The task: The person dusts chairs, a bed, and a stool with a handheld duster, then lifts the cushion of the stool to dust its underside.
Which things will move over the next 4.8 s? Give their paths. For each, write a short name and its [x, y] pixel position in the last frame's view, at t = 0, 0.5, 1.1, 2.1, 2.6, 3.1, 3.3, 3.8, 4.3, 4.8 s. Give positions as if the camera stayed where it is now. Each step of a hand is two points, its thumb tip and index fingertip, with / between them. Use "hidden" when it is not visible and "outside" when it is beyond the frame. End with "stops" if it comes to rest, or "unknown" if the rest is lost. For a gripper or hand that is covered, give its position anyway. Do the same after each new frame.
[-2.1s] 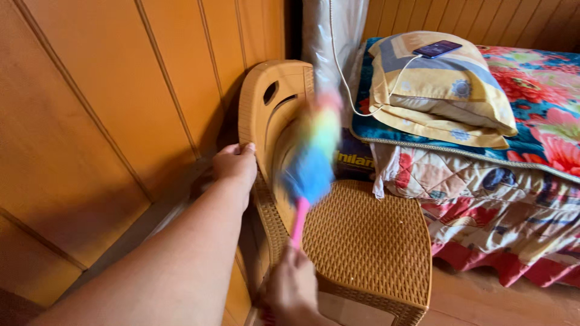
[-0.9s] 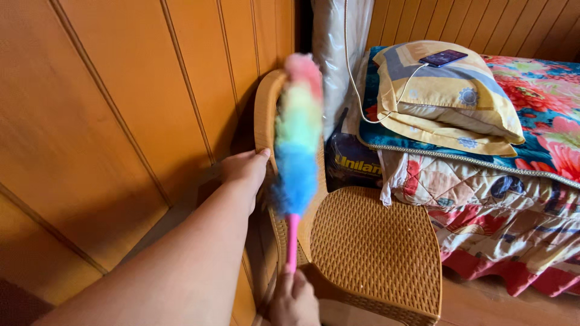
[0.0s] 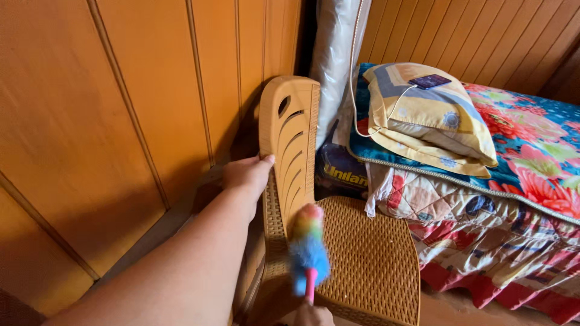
rainbow duster with pink handle: [308, 254] [294, 216] [298, 217] [307, 168] [313, 217] [311, 249] [320, 170] [314, 240] [309, 257] [298, 184]
right hand: [308, 288]/[307, 297] [285, 282]/[283, 294] [284, 280]/[277, 296] [286, 256]/[274, 271] [287, 265]/[281, 283] [306, 287]/[301, 304] [298, 254]/[287, 272] [297, 295]/[304, 294] [299, 285]/[301, 297] [294, 264]/[281, 283]

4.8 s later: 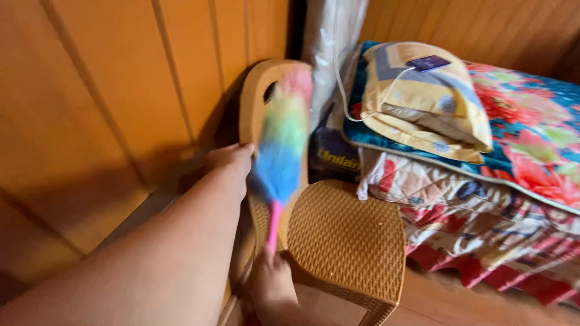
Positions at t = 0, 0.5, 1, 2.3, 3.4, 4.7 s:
rainbow duster with pink handle: [278, 168] [294, 141] [303, 181] [292, 228] [428, 307] [417, 270]
left hand: [253, 142]/[250, 142] [252, 142]/[250, 143] [259, 146]/[259, 147] [257, 164]/[249, 175] [296, 307]/[294, 287] [292, 238]/[289, 213]
right hand: [272, 243]/[261, 260] [278, 225]/[265, 243] [288, 242]/[274, 254] [277, 275]/[265, 296] outside [375, 323]/outside

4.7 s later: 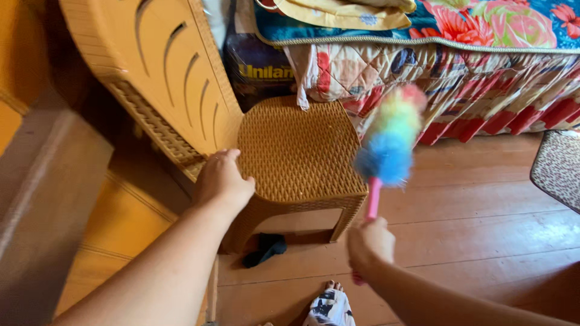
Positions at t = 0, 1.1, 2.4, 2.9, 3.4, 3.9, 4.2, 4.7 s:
rainbow duster with pink handle: [385, 156] [369, 161] [311, 196] [289, 178] [417, 176] [357, 177] [372, 168] [384, 196]
left hand: [250, 179]/[235, 152] [270, 185]/[250, 165] [253, 204]/[238, 182] [253, 207]/[237, 182] [241, 223]/[227, 195] [240, 224]/[224, 199] [239, 227]/[222, 201] [233, 231]/[218, 207]
right hand: [361, 220]/[362, 234] [384, 226]/[387, 237] [358, 245]/[353, 218] [334, 240]/[326, 217] [355, 222]/[354, 201] [367, 227]/[363, 218] [333, 233]/[331, 217] [371, 260]/[376, 241]

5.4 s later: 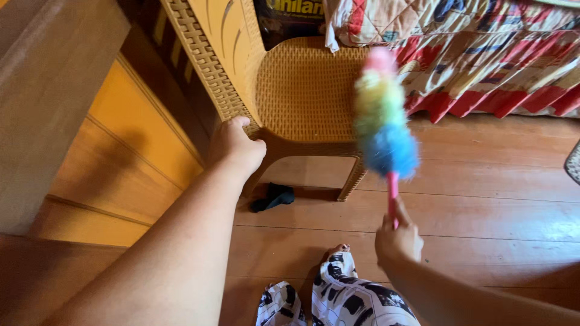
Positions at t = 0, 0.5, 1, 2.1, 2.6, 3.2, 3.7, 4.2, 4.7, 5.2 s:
rainbow duster with pink handle: [388, 145] [300, 133] [418, 88] [417, 112] outside outside outside outside outside outside
left hand: [258, 144]/[247, 122] [274, 141]/[263, 118] [301, 110]/[288, 87] [349, 92]/[339, 71] outside outside outside outside outside outside
right hand: [382, 217]/[391, 195] [344, 189]/[341, 167] [400, 160]/[407, 142] [440, 186]/[445, 196] outside outside outside outside outside outside

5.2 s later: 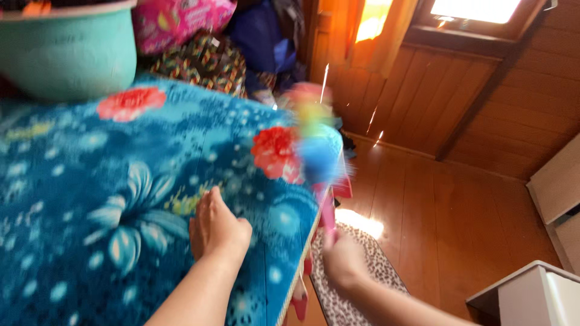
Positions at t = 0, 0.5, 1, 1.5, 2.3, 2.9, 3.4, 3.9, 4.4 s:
rainbow duster with pink handle: [319, 156] [412, 202] [251, 139] [333, 191] [310, 189] [234, 180] [316, 195] [230, 189] [231, 174]
left hand: [236, 215]/[214, 188] [266, 179]/[244, 138] [206, 194]/[177, 153] [194, 224]/[179, 186] [201, 221]/[186, 190] [207, 219]/[204, 193] [215, 235]/[215, 208] [225, 239]/[212, 207] [223, 228]/[219, 195]
right hand: [326, 228]/[325, 245] [385, 233]/[382, 243] [269, 207]/[276, 215] [322, 230]/[316, 242] [301, 241]/[309, 227] [255, 255]/[258, 230] [292, 275]/[315, 262] [242, 268]/[255, 249] [242, 247]/[253, 229]

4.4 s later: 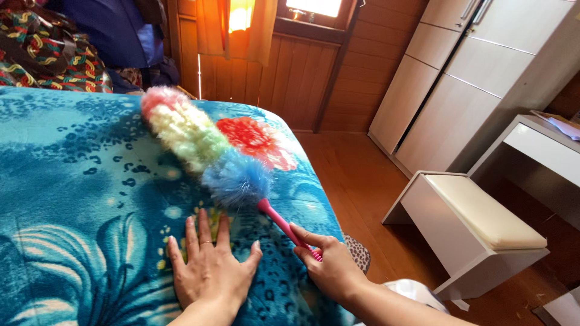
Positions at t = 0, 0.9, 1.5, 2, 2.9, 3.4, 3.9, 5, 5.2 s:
rainbow duster with pink handle: [231, 176] [225, 168] [220, 171] [349, 165] outside outside outside hidden hidden
left hand: [254, 246]/[220, 211] [247, 253]/[219, 215] [246, 253]/[217, 218] [246, 243]/[209, 211] [519, 194]/[514, 148] outside outside unknown
right hand: [295, 252]/[291, 228] [287, 243]/[283, 215] [287, 243]/[283, 218] [357, 221]/[356, 207] outside outside outside unknown

